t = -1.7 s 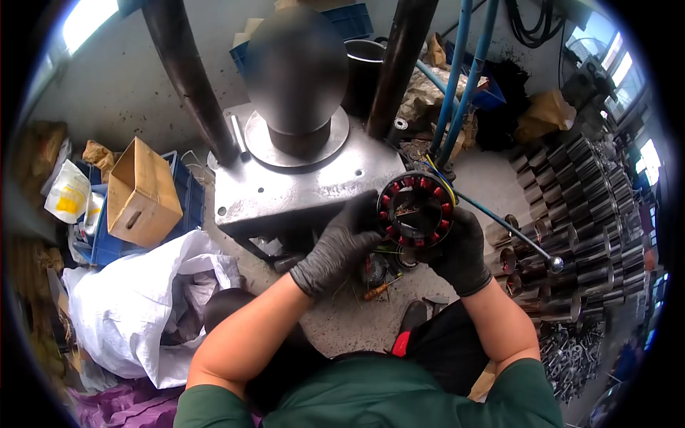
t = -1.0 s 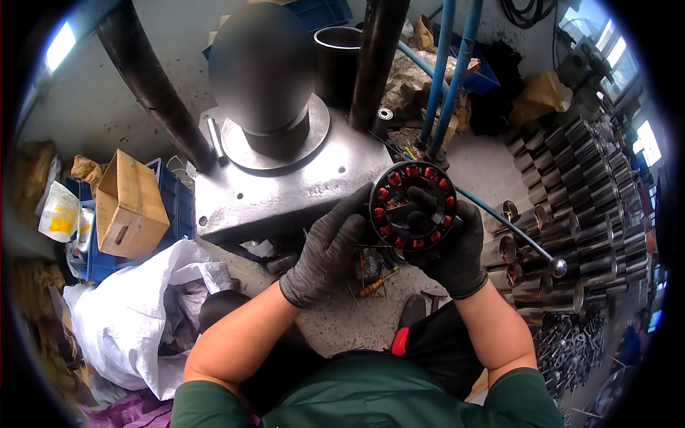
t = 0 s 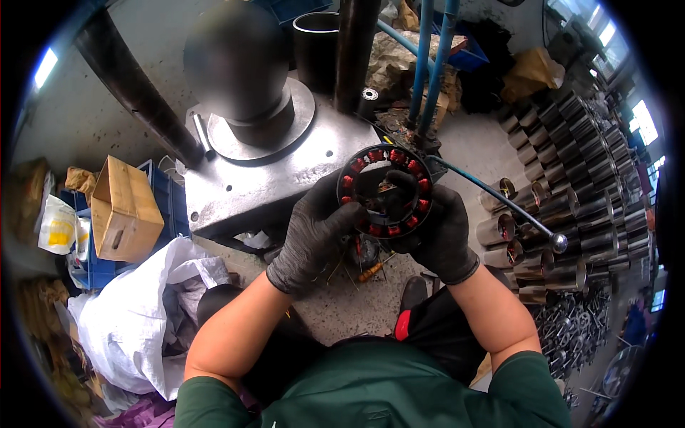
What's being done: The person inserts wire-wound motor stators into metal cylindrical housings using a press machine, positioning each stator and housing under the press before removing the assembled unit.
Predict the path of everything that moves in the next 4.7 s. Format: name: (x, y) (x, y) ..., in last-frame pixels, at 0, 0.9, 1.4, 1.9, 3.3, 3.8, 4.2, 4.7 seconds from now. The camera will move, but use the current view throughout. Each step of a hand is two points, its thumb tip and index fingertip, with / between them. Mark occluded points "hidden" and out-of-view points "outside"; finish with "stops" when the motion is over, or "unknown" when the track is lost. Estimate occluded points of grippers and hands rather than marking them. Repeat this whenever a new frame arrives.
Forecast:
wire-wound motor stator: (384, 192) (359, 165) (367, 177) (361, 173) (398, 215) (404, 228) outside outside
left hand: (364, 206)/(359, 170) (348, 197)/(322, 155) (350, 199)/(331, 163) (345, 196)/(330, 161) (384, 233)/(383, 195) (383, 271)/(392, 219) (290, 74)/(265, 35) (240, 40)/(221, 36)
right hand: (437, 178)/(390, 177) (404, 186)/(411, 169) (409, 186)/(407, 172) (422, 183)/(428, 156) (448, 181)/(391, 177) (425, 164)/(373, 180) (392, 191)/(381, 182) (347, 218)/(335, 211)

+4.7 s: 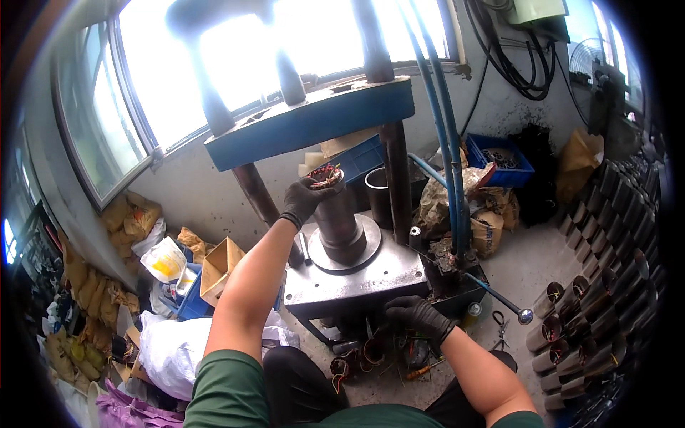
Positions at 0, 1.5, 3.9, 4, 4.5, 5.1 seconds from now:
grey plastic wrapper: hidden hidden (287, 282) (287, 282) (396, 349) (394, 386)
right hand: (388, 312)/(383, 308) (413, 344)/(414, 330) (363, 330)/(356, 324) (367, 322)/(362, 317) (408, 335)/(408, 328) (404, 372)/(407, 368)

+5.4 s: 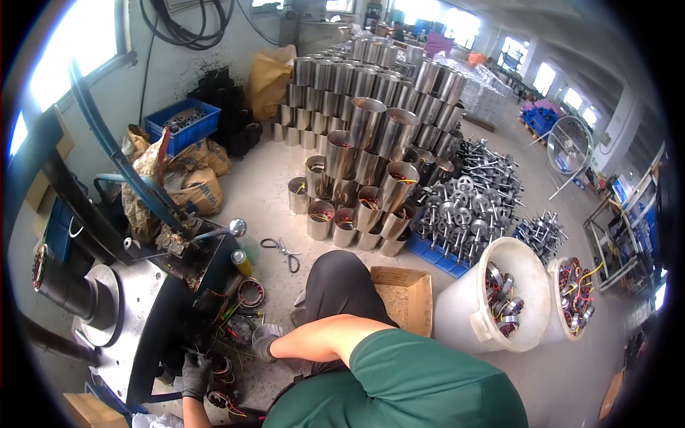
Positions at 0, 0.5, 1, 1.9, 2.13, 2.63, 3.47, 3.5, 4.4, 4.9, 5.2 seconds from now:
shiny steel cylindrical housing: hidden (285, 363) (285, 363) (290, 355) (291, 348) (264, 345) (113, 382) (104, 375) hidden (23, 265) (26, 252)
grey plastic wrapper: (270, 340) (206, 341) (207, 347) hidden hidden hidden hidden hidden hidden hidden hidden
blue press lever with ball knob: (211, 233) (211, 233) (211, 233) (211, 233) (211, 233) (211, 233) (210, 239) (214, 235) (170, 188) (173, 194) (178, 191)
left hand: (210, 362)/(201, 355) (211, 351)/(192, 328) (214, 356)/(187, 329) outside outside outside (138, 393)/(125, 372) (138, 389)/(124, 383) unknown
right hand: (268, 358)/(267, 354) (193, 332)/(192, 316) (193, 322)/(183, 331) (279, 345)/(276, 326) (292, 335)/(283, 323) (282, 326)/(267, 328) (214, 271)/(195, 252) (221, 248)/(206, 231) (151, 179)/(171, 131) (150, 182)/(163, 141) (156, 170)/(160, 153)

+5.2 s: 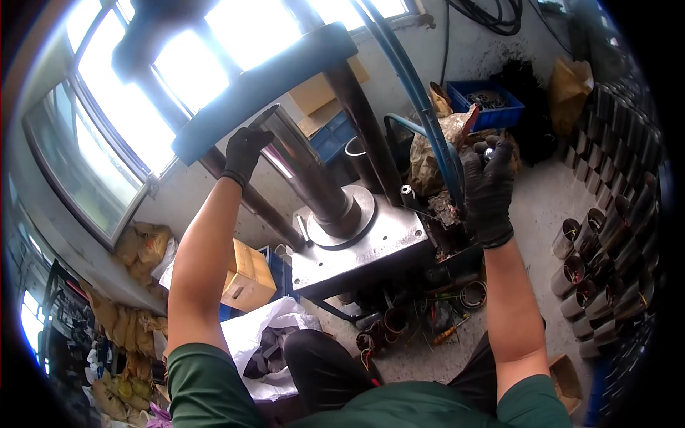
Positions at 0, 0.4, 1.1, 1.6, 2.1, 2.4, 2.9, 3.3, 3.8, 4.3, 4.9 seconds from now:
blue press lever with ball knob: (478, 177) (490, 197) (507, 232) (516, 252) (521, 251) (522, 250) (521, 239) (526, 246) (522, 245) (523, 242) (527, 248)
left hand: (269, 137)/(264, 137) (273, 130)/(265, 136) (303, 190)/(284, 187) (344, 226)/(323, 214) stops
right hand: (474, 153)/(483, 138) (484, 150)/(482, 145) (502, 275)/(497, 260) (511, 324)/(524, 319) (512, 318)/(520, 313) (514, 317)/(517, 310) (520, 295)/(516, 288) (523, 313)/(521, 310) (516, 316)/(516, 304) (524, 307)/(520, 303) (518, 322)/(520, 315)

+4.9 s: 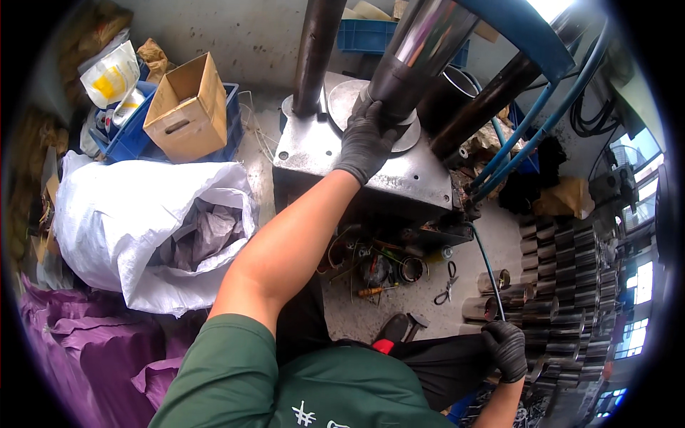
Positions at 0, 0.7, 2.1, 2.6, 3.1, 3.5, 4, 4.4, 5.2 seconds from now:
blue press lever with ball knob: (489, 273) (494, 269) (496, 259) (498, 257) (528, 220) (525, 211) (522, 211) (522, 210) (507, 254)
left hand: (392, 133)/(378, 100) (394, 134)/(378, 102) (394, 133)/(379, 100) (397, 133)/(379, 100) (333, 113)/(320, 98) (338, 158)/(321, 133) (391, 222)/(402, 195) (392, 196)/(389, 166) (439, 208)/(433, 194)
right hand: (485, 335)/(487, 329) (498, 330)/(496, 323) (515, 313)/(509, 301) (524, 305)/(519, 296) (582, 197)/(583, 177) (573, 166)/(572, 163) (570, 168)/(569, 165) (570, 169)/(568, 168) (540, 278)/(545, 260)

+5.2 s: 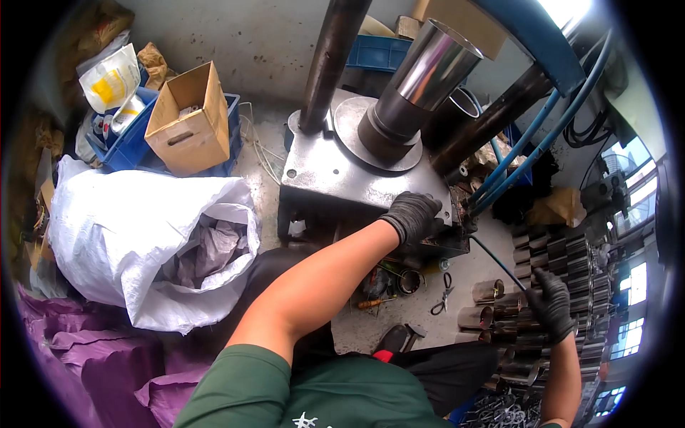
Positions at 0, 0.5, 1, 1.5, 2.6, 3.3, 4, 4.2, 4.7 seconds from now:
shiny steel cylindrical housing: (436, 66) (443, 75) (461, 141) (444, 250) (428, 249) (421, 238) (425, 249) (420, 250) (422, 257)
dark metal guide sleeve: (399, 114) (405, 120) (401, 111) (425, 189) (423, 187) (417, 185) (421, 190) (418, 189) (399, 187)
left hand: (437, 223)/(431, 209) (423, 143)/(419, 139) (419, 154)/(420, 145) (430, 173)/(423, 159) (442, 158)/(424, 154) (431, 165)/(428, 154) (419, 167)/(422, 158) (413, 165)/(420, 155) (389, 147)/(387, 157)
right hand: (533, 285)/(538, 269) (440, 40)/(433, 25) (460, 185)/(453, 159) (458, 274)/(438, 254) (444, 270)/(433, 265) (462, 262)/(452, 245) (463, 279)/(444, 255) (455, 276)/(439, 252) (454, 273)/(431, 245)

